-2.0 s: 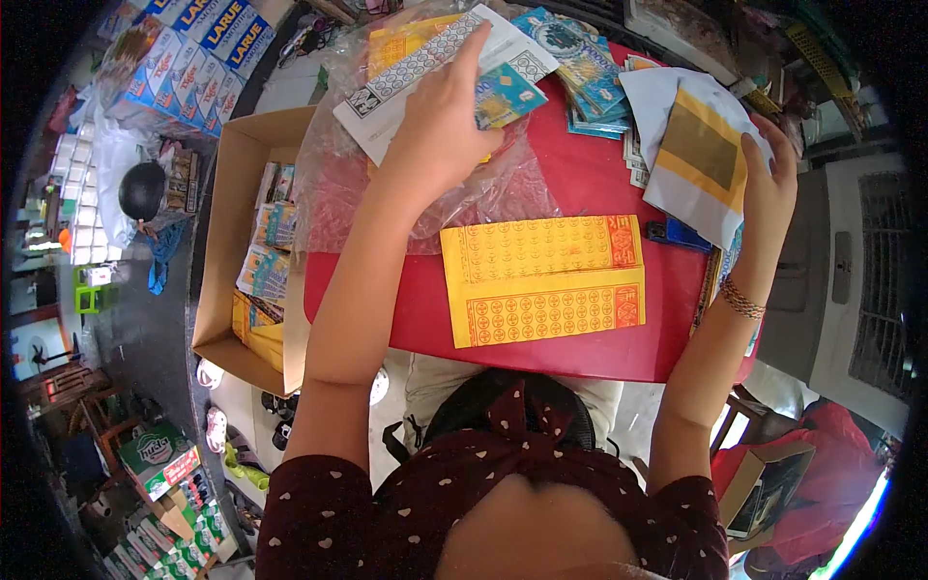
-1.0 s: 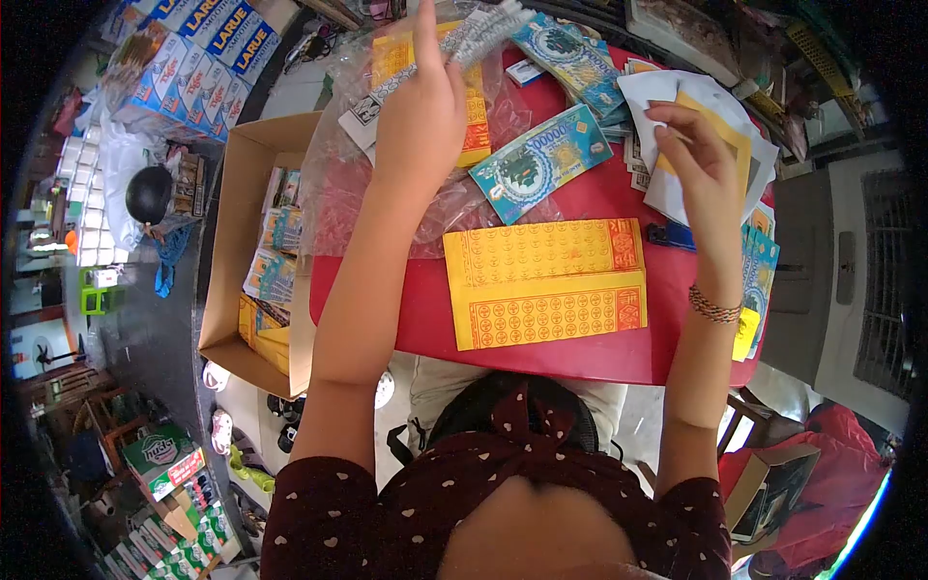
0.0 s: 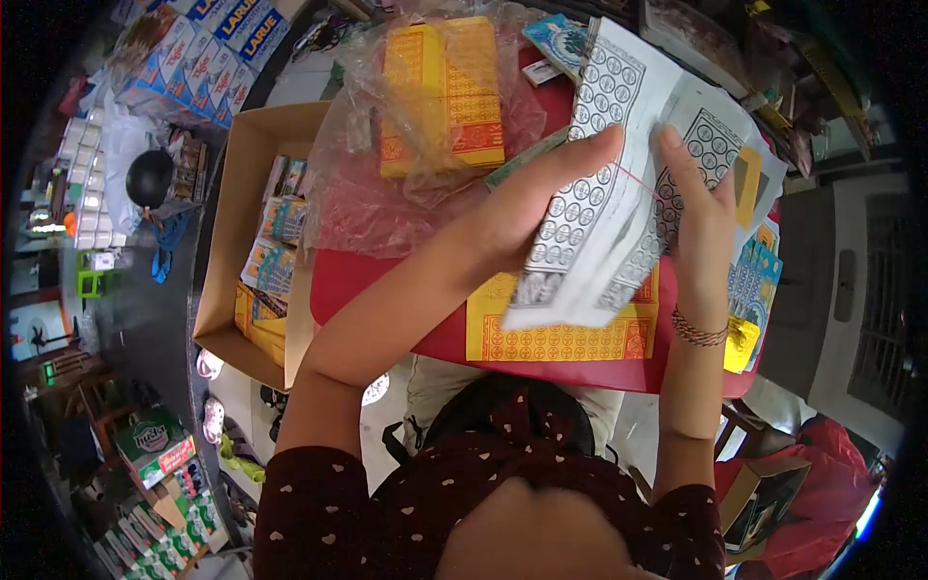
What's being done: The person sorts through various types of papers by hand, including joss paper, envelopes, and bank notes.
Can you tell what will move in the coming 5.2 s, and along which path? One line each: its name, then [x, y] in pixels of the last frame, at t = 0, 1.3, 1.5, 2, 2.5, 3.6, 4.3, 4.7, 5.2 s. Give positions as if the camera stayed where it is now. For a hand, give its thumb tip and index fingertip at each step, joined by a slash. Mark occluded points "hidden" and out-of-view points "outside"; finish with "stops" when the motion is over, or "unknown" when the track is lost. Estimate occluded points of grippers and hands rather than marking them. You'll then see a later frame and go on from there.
thick stack of white coin-print joss paper: [624, 181] [642, 207] [583, 247] [433, 96] [478, 99] stops
white coin-print joss paper sheets (outer layer): hidden hidden [731, 151] [738, 138] [692, 190] [687, 167] [652, 154] [688, 171] [694, 170]
left hand: [606, 120]/[653, 125] [572, 126]/[653, 146] [534, 105]/[592, 120] [373, 26]/[412, 23] [672, 199]/[650, 63] [645, 172]/[636, 87] [527, 74]/[566, 78] [640, 139]/[593, 70] [664, 196]/[638, 87]
right hand: [677, 132]/[667, 111] [782, 158]/[788, 115] [830, 186]/[844, 173] [803, 164]/[811, 145] [801, 168]/[792, 125] [674, 175]/[672, 139] [701, 157]/[708, 132] [704, 157]/[719, 127] [678, 177]/[689, 139]

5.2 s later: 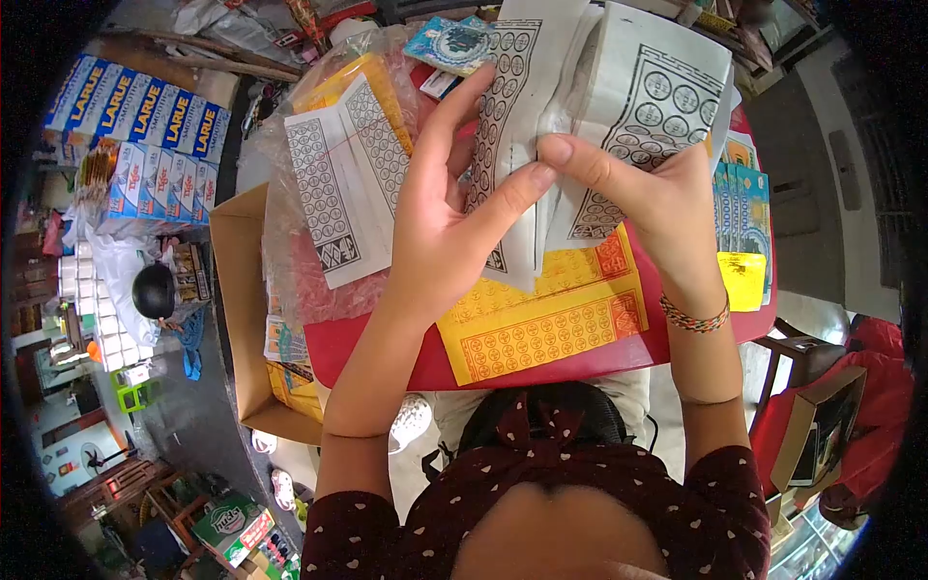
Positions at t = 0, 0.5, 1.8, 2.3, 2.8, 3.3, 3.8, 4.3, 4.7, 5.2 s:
white coin-print joss paper sheets (outer layer): [580, 130] [586, 140] [562, 131] [567, 131] [569, 133] [569, 134] [566, 136] [559, 145] [548, 145] [516, 148]
left hand: [555, 176]/[487, 70] [544, 173]/[488, 69] [522, 156]/[496, 126] [473, 131]/[456, 120] [461, 128]/[432, 130] [468, 137]/[456, 113] [524, 165]/[488, 131] [506, 152]/[478, 141] [494, 139]/[427, 115] [411, 125]/[412, 91]
right hand: [557, 151]/[559, 98] [565, 155]/[567, 97] [555, 150]/[574, 107] [566, 133]/[573, 98] [568, 131]/[575, 96] [561, 139]/[572, 100] [548, 151]/[561, 109] [557, 143]/[556, 107] [571, 131]/[580, 92] [580, 114]/[585, 68]

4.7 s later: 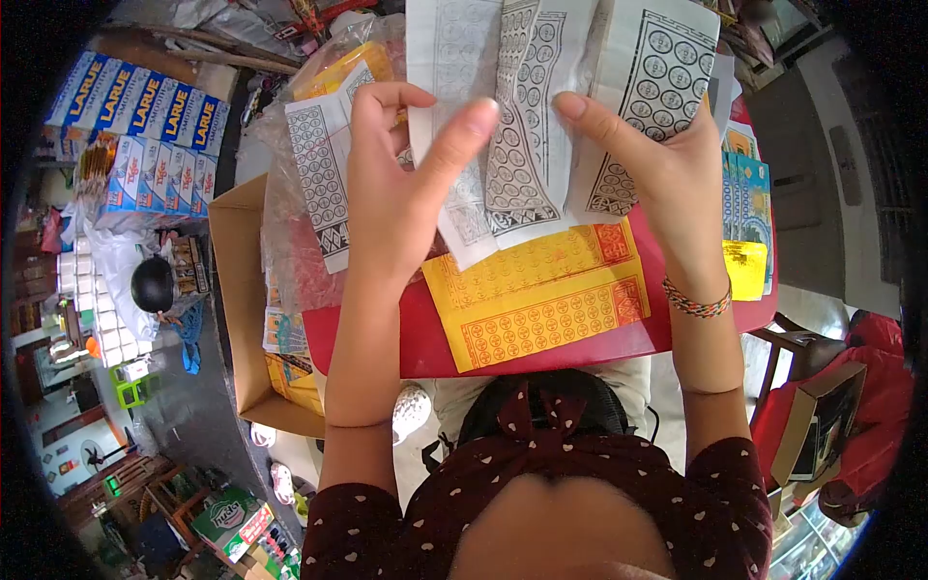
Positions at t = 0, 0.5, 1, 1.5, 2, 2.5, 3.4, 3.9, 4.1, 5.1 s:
white coin-print joss paper sheets (outer layer): [551, 123] [519, 127] [463, 89] [482, 108] [466, 101] [389, 95] [518, 138] [564, 145] [544, 135] [548, 141]
folded white coin-print joss paper sheets: hidden hidden hidden hidden hidden [765, 93] [712, 153] stops
left hand: [497, 116]/[430, 95] [413, 104]/[414, 74] [360, 87]/[378, 50] [365, 96]/[418, 67] [410, 107]/[448, 61] [282, 101]/[326, 58] [452, 116]/[431, 71] [481, 100]/[468, 55] [500, 119]/[431, 37] [518, 126]/[506, 117]
right hand: [574, 110]/[583, 73] [583, 93]/[588, 51] [594, 75]/[596, 57] [612, 63]/[615, 52] [559, 126]/[571, 23] [831, 119]/[817, 81] [623, 66]/[616, 29] [629, 57]/[622, 41] [586, 90]/[574, 66] [545, 128]/[546, 100]

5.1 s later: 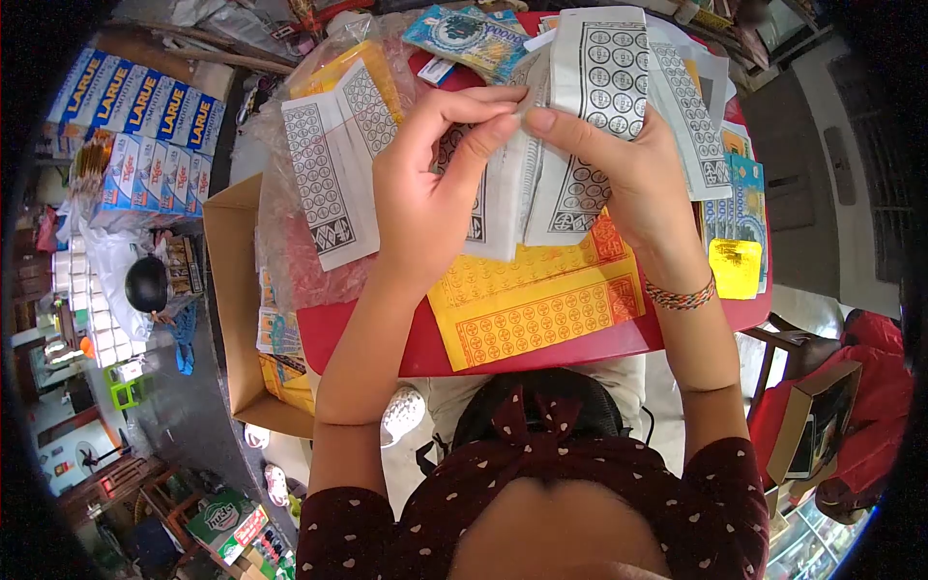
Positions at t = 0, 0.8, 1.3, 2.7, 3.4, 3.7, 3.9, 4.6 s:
white coin-print joss paper sheets (outer layer): [544, 138] [561, 105] [567, 121] [558, 137] [562, 133] [561, 134] [562, 143] [567, 145]
left hand: [514, 122]/[502, 114] [509, 118]/[492, 80] [518, 128]/[499, 82] [489, 113]/[477, 104] [455, 121]/[481, 107] [501, 135]/[493, 119] [508, 140]/[483, 124] [524, 141]/[495, 119]
right hand: [541, 125]/[542, 98] [543, 126]/[540, 103] [545, 127]/[539, 99] [539, 122]/[545, 116] [542, 121]/[546, 112] [540, 123]/[548, 118] [532, 130]/[537, 125] [540, 124]/[560, 133]

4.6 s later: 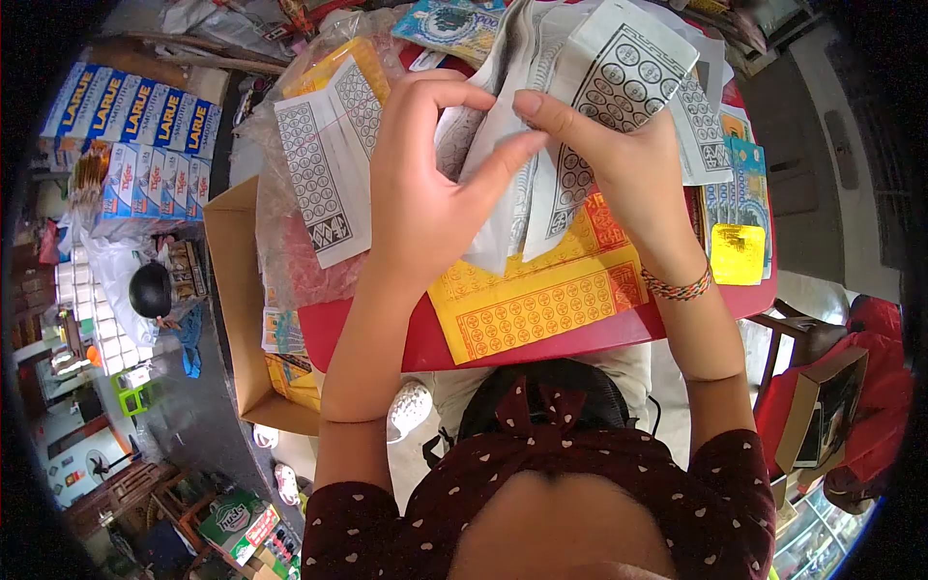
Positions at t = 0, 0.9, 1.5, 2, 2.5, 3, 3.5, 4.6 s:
white coin-print joss paper sheets (outer layer): [558, 130] [545, 130] [549, 134] [545, 135] [493, 130] [502, 115] [508, 103] [498, 99]
left hand: [514, 129]/[483, 108] [491, 115]/[470, 104] [518, 126]/[486, 98] [500, 115]/[480, 90] [369, 77]/[377, 46] [380, 78]/[408, 70] [404, 84]/[423, 80] [399, 83]/[411, 102]
right hand: [529, 110]/[552, 119] [521, 115]/[564, 124] [532, 113]/[564, 115] [526, 108]/[549, 103] [572, 79]/[559, 61] [601, 50]/[581, 33] [609, 49]/[594, 32] [624, 47]/[603, 32]

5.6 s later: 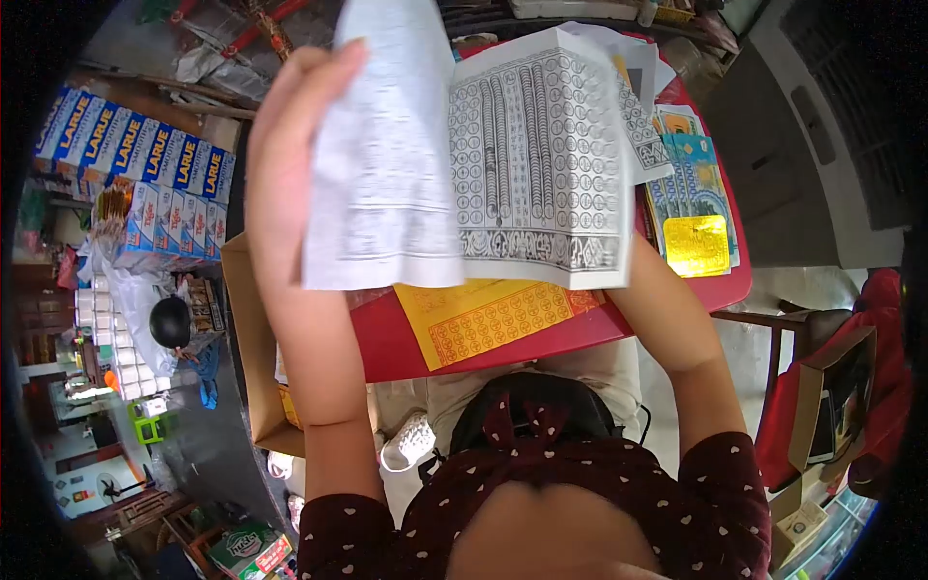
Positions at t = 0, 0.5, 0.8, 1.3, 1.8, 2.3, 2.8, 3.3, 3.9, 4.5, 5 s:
white coin-print joss paper sheets (outer layer): [384, 167] [324, 186] [262, 249] [266, 254] [249, 235] [325, 183] [453, 238] [462, 251] [444, 268] [470, 269] [465, 261]
folded white coin-print joss paper sheets: [642, 130] [642, 130] [642, 130] [642, 130] [642, 130] [642, 130] [588, 113] [605, 129] [533, 237] [495, 261] [442, 268]
folded white coin-print joss paper sheets: [539, 162] [548, 152] [687, 162] [453, 297] [476, 267] [567, 284] stops
left hand: [351, 51]/[348, 76] [188, 195]/[218, 168] [179, 252]/[201, 220] [178, 268]/[201, 236] [145, 249]/[169, 201] [194, 142]/[220, 102] [390, 212]/[371, 193] [422, 266]/[381, 197] [421, 290]/[399, 239] [444, 297]/[415, 243] [447, 330]/[407, 260]
right hand: [541, 125]/[491, 118] [498, 139]/[489, 104] [655, 203]/[649, 155] [447, 284]/[434, 222] [486, 337]/[470, 291] [626, 155]/[638, 127] [625, 128]/[658, 96] [646, 132]/[653, 116] [579, 271]/[588, 244] [516, 318]/[515, 288] [486, 316]/[470, 283]

